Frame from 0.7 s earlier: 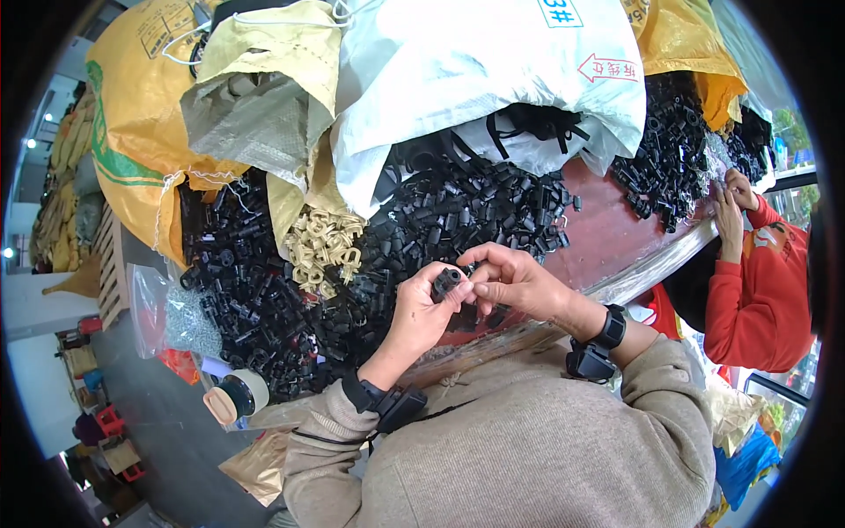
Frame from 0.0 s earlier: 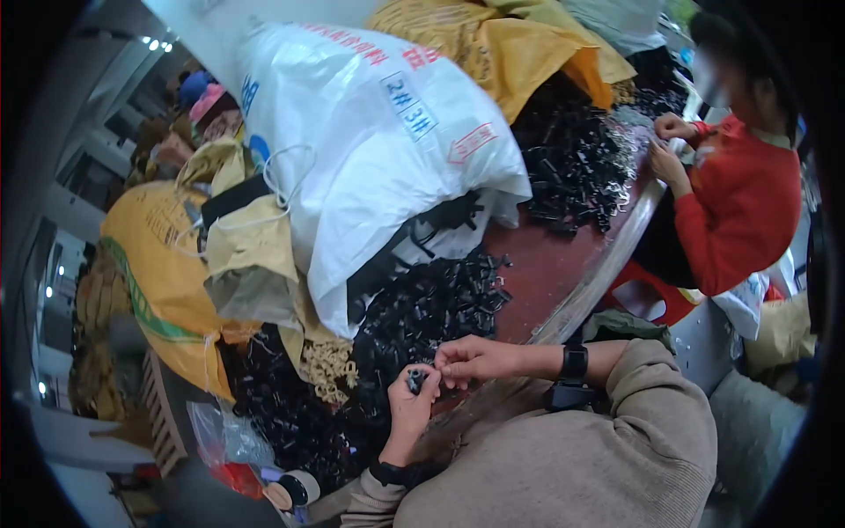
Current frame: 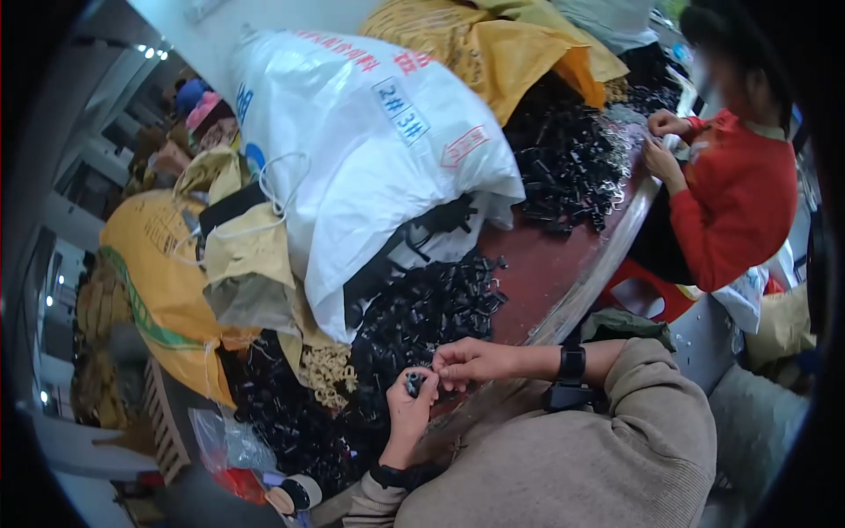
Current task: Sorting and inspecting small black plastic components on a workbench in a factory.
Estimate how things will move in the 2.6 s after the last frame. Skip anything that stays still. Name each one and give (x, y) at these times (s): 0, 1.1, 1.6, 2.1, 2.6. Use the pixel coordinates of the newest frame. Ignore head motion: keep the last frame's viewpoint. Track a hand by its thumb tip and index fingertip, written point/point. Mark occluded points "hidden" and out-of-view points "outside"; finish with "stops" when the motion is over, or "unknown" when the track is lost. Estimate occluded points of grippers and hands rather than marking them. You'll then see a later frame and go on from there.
small black cylindrical plastic component: (413, 384) (401, 365) (431, 352) (439, 357) (442, 354)
left hand: (435, 376)/(434, 378) (410, 361)/(409, 352) (419, 356)/(430, 343) (433, 362)/(447, 354) (440, 362)/(452, 354)
right hand: (441, 375)/(441, 376) (428, 354)/(431, 359) (447, 349)/(444, 343) (453, 365)/(442, 359) (457, 360)/(453, 356)

